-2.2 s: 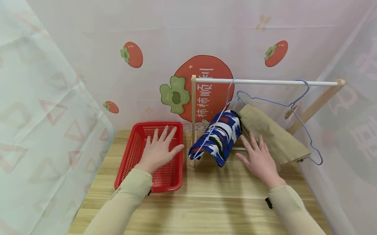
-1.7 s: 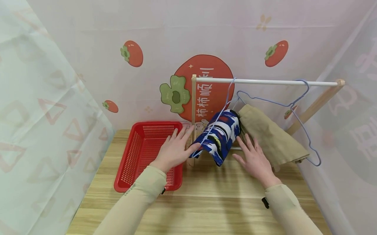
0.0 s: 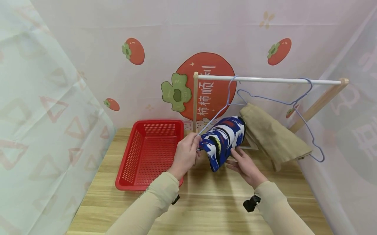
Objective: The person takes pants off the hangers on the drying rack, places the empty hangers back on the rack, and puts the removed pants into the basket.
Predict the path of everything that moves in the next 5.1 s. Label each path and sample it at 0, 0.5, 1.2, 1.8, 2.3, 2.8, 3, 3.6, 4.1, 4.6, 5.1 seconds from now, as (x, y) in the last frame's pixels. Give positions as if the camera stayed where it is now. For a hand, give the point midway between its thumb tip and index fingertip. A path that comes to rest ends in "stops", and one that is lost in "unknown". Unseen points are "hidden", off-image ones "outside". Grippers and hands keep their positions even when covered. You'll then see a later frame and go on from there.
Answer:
blue patterned pants: (223, 140) (223, 141) (224, 138) (225, 145) (223, 148) (224, 147) (225, 147) (223, 150) (222, 153) (224, 156) (225, 155)
blue wire hanger: (228, 105) (225, 104) (225, 101) (220, 106) (216, 108) (214, 106) (214, 107) (217, 110) (222, 113) (226, 116) (226, 117)
left hand: (199, 140) (194, 139) (191, 142) (188, 148) (184, 148) (183, 147) (182, 147) (184, 149) (186, 150) (186, 149) (186, 146)
right hand: (233, 148) (229, 149) (231, 144) (235, 143) (236, 145) (246, 149) (244, 154) (236, 153) (234, 155) (237, 151) (236, 149)

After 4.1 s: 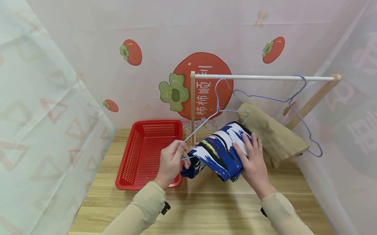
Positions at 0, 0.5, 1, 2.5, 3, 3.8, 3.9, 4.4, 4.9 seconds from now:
blue patterned pants: (220, 151) (222, 153) (223, 152) (240, 154) (232, 158) (219, 163) (216, 163) (206, 159) (199, 157)
blue wire hanger: (219, 111) (222, 114) (222, 114) (209, 106) (206, 99) stops
left hand: (185, 148) (184, 147) (184, 145) (174, 139) (176, 132) (170, 147) (169, 153) (172, 166) (162, 163)
right hand: (232, 152) (234, 148) (233, 146) (254, 145) (242, 148) (230, 152) (228, 152) (216, 148) (205, 152)

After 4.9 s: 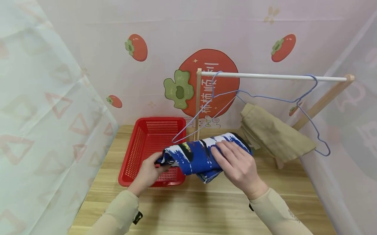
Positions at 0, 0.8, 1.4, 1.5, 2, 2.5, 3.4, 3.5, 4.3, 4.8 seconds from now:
blue patterned pants: (203, 156) (162, 159) (153, 143) (153, 142) (150, 137) (152, 141) (154, 153) (154, 153) (161, 155) (161, 155)
left hand: (166, 162) (139, 132) (138, 118) (137, 117) (133, 114) (135, 119) (140, 135) (143, 141) (158, 146) (171, 126)
right hand: (211, 152) (168, 188) (156, 175) (155, 173) (151, 166) (150, 169) (160, 173) (167, 172) (225, 157) (256, 148)

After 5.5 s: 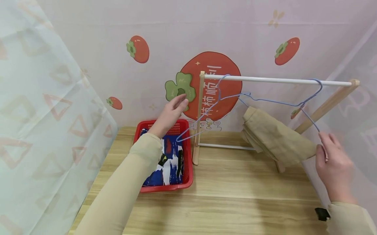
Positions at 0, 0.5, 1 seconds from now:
left hand: (184, 98) (192, 90) (199, 91)
right hand: (320, 138) (323, 138) (310, 144)

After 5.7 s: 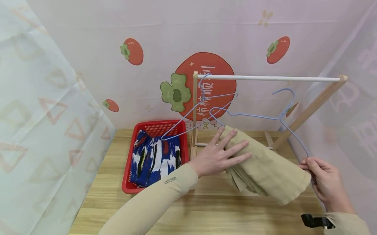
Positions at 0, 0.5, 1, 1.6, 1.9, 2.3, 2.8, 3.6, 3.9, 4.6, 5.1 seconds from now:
khaki pants: (264, 166) (264, 168) (263, 171) (262, 173) (261, 172) (261, 176) (261, 182) (268, 176) (263, 171) (260, 169) (248, 168)
blue wire hanger: (280, 118) (276, 120) (272, 124) (271, 125) (270, 124) (265, 127) (261, 129) (257, 130) (251, 136) (234, 123) (261, 130)
left hand: (239, 156) (241, 151) (232, 174) (232, 161) (233, 163) (233, 161) (241, 165) (244, 153) (245, 148) (249, 147) (238, 146)
right hand: (304, 162) (301, 162) (300, 165) (298, 165) (297, 165) (294, 166) (292, 167) (286, 165) (283, 168) (281, 175) (293, 166)

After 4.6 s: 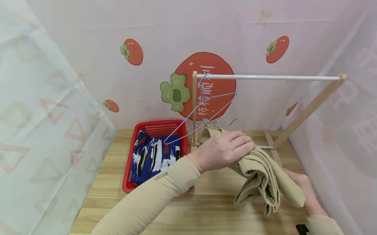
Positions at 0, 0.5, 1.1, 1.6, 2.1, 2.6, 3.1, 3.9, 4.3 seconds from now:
khaki pants: (260, 168) (248, 167) (237, 168) (229, 167) (225, 162) (219, 162) (194, 171) (136, 158) (115, 146)
blue wire hanger: (233, 122) (261, 130) (289, 102) (283, 105) stops
left hand: (248, 146) (238, 146) (226, 145) (219, 145) (214, 143) (210, 155) (178, 161) (121, 153) (97, 137)
right hand: (281, 174) (293, 166) (310, 145) (299, 146) (236, 165) (229, 155) (212, 158) (152, 152) (135, 139)

